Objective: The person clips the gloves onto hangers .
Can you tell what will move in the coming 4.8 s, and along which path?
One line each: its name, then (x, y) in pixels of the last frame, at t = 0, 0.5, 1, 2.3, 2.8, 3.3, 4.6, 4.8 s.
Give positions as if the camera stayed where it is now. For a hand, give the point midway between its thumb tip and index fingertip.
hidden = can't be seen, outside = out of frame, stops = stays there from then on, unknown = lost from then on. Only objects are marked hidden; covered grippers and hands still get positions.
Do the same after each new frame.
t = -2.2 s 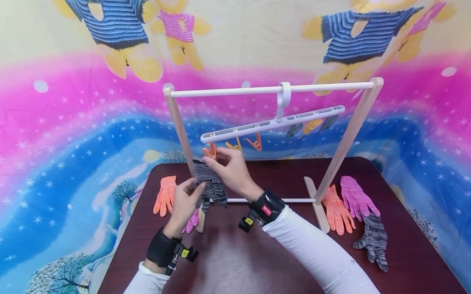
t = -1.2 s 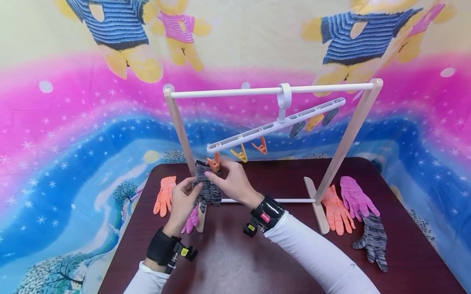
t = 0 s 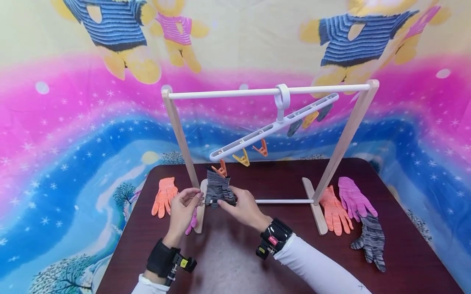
gray striped knit glove: (219, 189) (224, 192) (228, 195) (228, 189) stops
left hand: (202, 194) (204, 201) (207, 208) (225, 224) (233, 227) (243, 230) (265, 241) (267, 241)
right hand: (222, 196) (226, 204) (232, 213) (256, 221) (269, 223) (281, 223) (328, 217) (332, 217)

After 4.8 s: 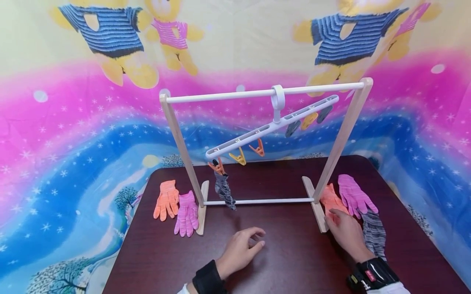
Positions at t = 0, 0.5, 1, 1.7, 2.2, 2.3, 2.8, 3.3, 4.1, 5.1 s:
orange knit glove: (333, 202) (333, 202) (335, 207) (335, 208) (337, 207) (338, 206) (344, 203) (345, 199) (333, 197) (307, 196)
left hand: (268, 240) (272, 243) (273, 245) (281, 246) (283, 240) (283, 240) (282, 240) (281, 235) (278, 220) (281, 204)
right hand: (332, 215) (336, 217) (339, 217) (343, 217) (344, 216) (345, 216) (348, 212) (347, 209) (337, 210) (311, 209)

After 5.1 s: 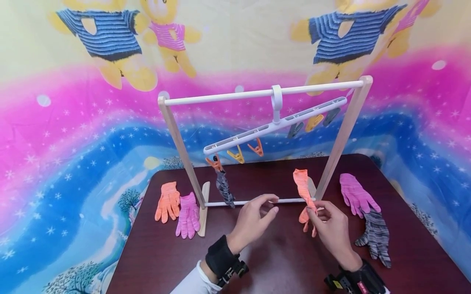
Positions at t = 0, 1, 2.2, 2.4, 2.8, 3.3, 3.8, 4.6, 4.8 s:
orange knit glove: (305, 197) (286, 197) (274, 197) (272, 196) (270, 195) (268, 192) stops
left hand: (281, 204) (259, 180) (240, 164) (239, 162) (239, 159) (235, 152) (234, 146) (239, 147) (236, 143)
right hand: (312, 209) (293, 209) (280, 208) (278, 207) (277, 206) (275, 204) stops

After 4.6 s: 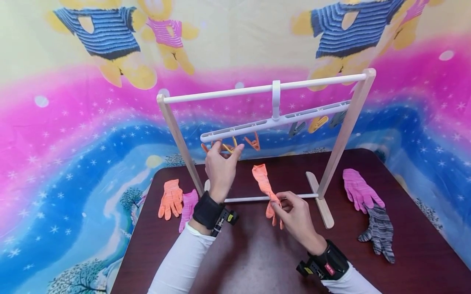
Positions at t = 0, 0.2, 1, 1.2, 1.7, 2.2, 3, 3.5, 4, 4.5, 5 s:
orange knit glove: (267, 190) (267, 190) (264, 189) (260, 187) (257, 186) (254, 184) (252, 182) (251, 181) (249, 177) stops
right hand: (275, 201) (274, 202) (271, 200) (267, 199) (265, 196) (263, 196) (262, 196) (260, 192) (258, 189) stops

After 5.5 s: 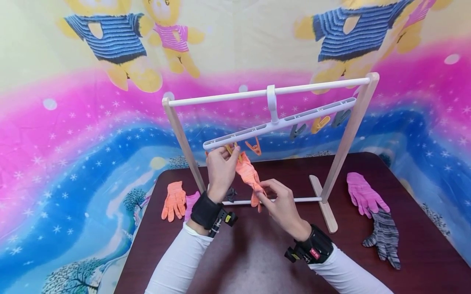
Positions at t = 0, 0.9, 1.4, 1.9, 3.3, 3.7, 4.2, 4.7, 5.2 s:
left hand: (241, 149) (240, 148) (244, 154) (249, 160) (254, 189) (254, 197) (252, 200) (251, 209) (250, 218)
right hand: (258, 191) (256, 193) (256, 193) (256, 193) (267, 210) (271, 214) (272, 217) (273, 218) (276, 218)

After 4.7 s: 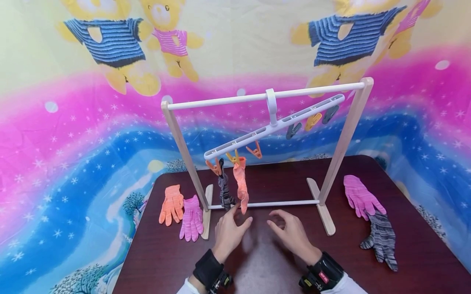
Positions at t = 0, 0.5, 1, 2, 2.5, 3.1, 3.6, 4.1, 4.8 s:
left hand: (249, 211) (249, 220) (246, 223) (236, 225) (229, 223) (216, 221) (206, 219) (199, 214) (194, 212)
right hand: (271, 220) (274, 220) (274, 223) (266, 229) (262, 229) (256, 232) (250, 235) (245, 238) (235, 241)

